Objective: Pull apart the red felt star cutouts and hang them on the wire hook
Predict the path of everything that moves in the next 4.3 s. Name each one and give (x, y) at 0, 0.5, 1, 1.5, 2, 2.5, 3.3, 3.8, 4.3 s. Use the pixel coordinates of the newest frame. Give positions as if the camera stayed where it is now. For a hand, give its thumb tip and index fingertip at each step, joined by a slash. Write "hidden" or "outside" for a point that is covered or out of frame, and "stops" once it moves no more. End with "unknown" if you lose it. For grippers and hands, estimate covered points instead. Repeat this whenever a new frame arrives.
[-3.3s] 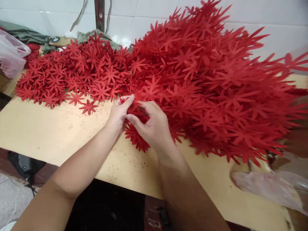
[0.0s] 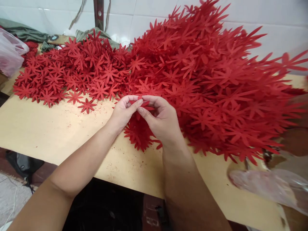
small stack of red felt star cutouts: (141, 104) (144, 99) (147, 104) (141, 100) (149, 101) (138, 99) (144, 100) (133, 98) (141, 102)
left hand: (142, 100)/(140, 100) (148, 102)/(141, 101) (149, 104)/(145, 98) (146, 103)/(142, 94) (153, 104)/(148, 104) (143, 95)/(135, 101) (148, 99)/(130, 103) (144, 98)/(140, 99) (150, 101)/(143, 105)
right hand: (137, 108)/(140, 100) (143, 105)/(151, 98) (161, 99)/(170, 96) (172, 97)/(182, 93) (158, 99)/(161, 97) (170, 97)/(177, 95) (167, 95)/(175, 96) (165, 91)/(164, 103) (154, 95)/(155, 102)

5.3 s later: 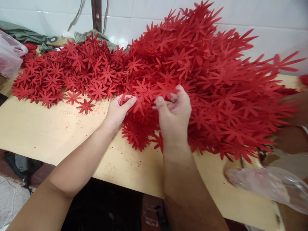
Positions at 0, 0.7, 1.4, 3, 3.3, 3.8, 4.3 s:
small stack of red felt star cutouts: (134, 100) (132, 103) hidden (109, 135) (104, 130) (118, 129) hidden
left hand: (138, 96)/(133, 101) (135, 93)/(134, 97) (131, 102)/(138, 102) (107, 114)/(124, 118) (95, 110)/(119, 112) (110, 109)/(134, 111) (110, 106)/(128, 95)
right hand: (160, 96)/(172, 86) (135, 108)/(136, 101) (163, 98)/(159, 93) (100, 130)/(96, 114) (109, 120)/(105, 111) (123, 119)/(117, 103) (122, 116)/(118, 89)

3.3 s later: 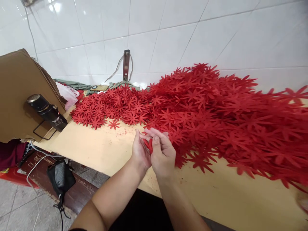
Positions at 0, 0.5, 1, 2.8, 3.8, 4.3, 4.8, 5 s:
small stack of red felt star cutouts: (149, 144) (161, 144) hidden (168, 139) hidden hidden hidden hidden
left hand: (138, 130)/(160, 131) (153, 129)/(174, 130) (153, 126)/(165, 119) (165, 122)/(183, 117) (154, 125)/(166, 118) (160, 122)/(177, 114) (151, 117)/(172, 118) (175, 128)/(188, 126)
right hand: (156, 135)/(149, 130) (164, 136)/(157, 124) (171, 131)/(159, 115) (184, 128)/(173, 105) (171, 138)/(164, 111) (183, 131)/(171, 107) (167, 130)/(160, 116) (194, 117)/(181, 108)

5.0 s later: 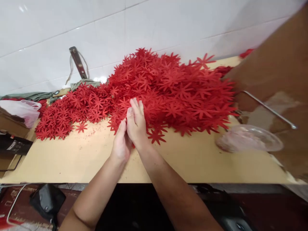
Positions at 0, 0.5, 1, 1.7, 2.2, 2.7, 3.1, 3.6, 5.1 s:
small stack of red felt star cutouts: hidden (123, 131) (135, 127) (122, 121) (123, 121) (127, 119) (124, 118) (125, 116) (120, 119)
left hand: (123, 121)/(131, 116) (120, 117)/(124, 121) (133, 124)/(133, 120) (121, 115)/(121, 112) (114, 115)/(121, 114) (108, 114)/(124, 112) (104, 113)/(122, 109) (125, 118)/(122, 112) (119, 121)/(116, 117)
right hand: (128, 109)/(127, 100) (201, 113)/(192, 114) (197, 126)/(194, 124) (211, 122)/(211, 125) unknown

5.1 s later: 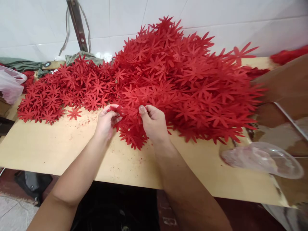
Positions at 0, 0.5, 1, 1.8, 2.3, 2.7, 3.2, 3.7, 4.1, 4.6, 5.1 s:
small stack of red felt star cutouts: (120, 112) (132, 112) (125, 113) (129, 112) (127, 109) (102, 113) (102, 112) (113, 105) (122, 106) (121, 107) (116, 106)
left hand: (118, 113)/(116, 108) (138, 115)/(132, 112) (125, 112)/(124, 115) (129, 111)/(126, 113) (126, 112)/(124, 113) (101, 102)/(99, 107) (100, 103)/(99, 107) (114, 107)/(111, 109) (121, 110)/(119, 109) (127, 107)/(121, 106) (120, 104)/(116, 107)
right hand: (137, 105)/(142, 117) (136, 105)/(138, 111) (148, 100)/(148, 105) (146, 95)/(146, 108) (134, 100)/(133, 103) (131, 101)/(129, 101) (121, 105)/(120, 107) (132, 97)/(137, 96) (131, 99)/(135, 95) (123, 98)/(131, 98) (122, 108)/(123, 105)

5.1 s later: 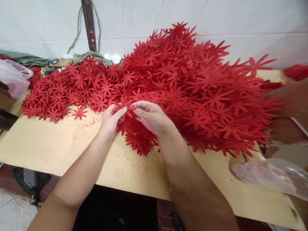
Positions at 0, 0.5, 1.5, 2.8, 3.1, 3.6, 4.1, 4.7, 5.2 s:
small stack of red felt star cutouts: (125, 108) (122, 111) (128, 110) (128, 110) (128, 111) (128, 111) (117, 102) (129, 108) (133, 106)
left hand: (129, 107)/(124, 109) (123, 104)/(118, 111) (134, 110)/(128, 108) (132, 107)/(127, 114) (130, 107)/(126, 115) (132, 106)/(128, 117) (119, 101)/(116, 108) (131, 108)/(127, 115) (132, 104)/(129, 111)
right hand: (133, 111)/(132, 107) (123, 112)/(125, 113) (135, 109)/(137, 109) (134, 104)/(135, 107) (123, 114)/(127, 115) (130, 108)/(140, 115) (155, 95)/(159, 96) (126, 112)/(132, 114) (132, 102)/(138, 111)

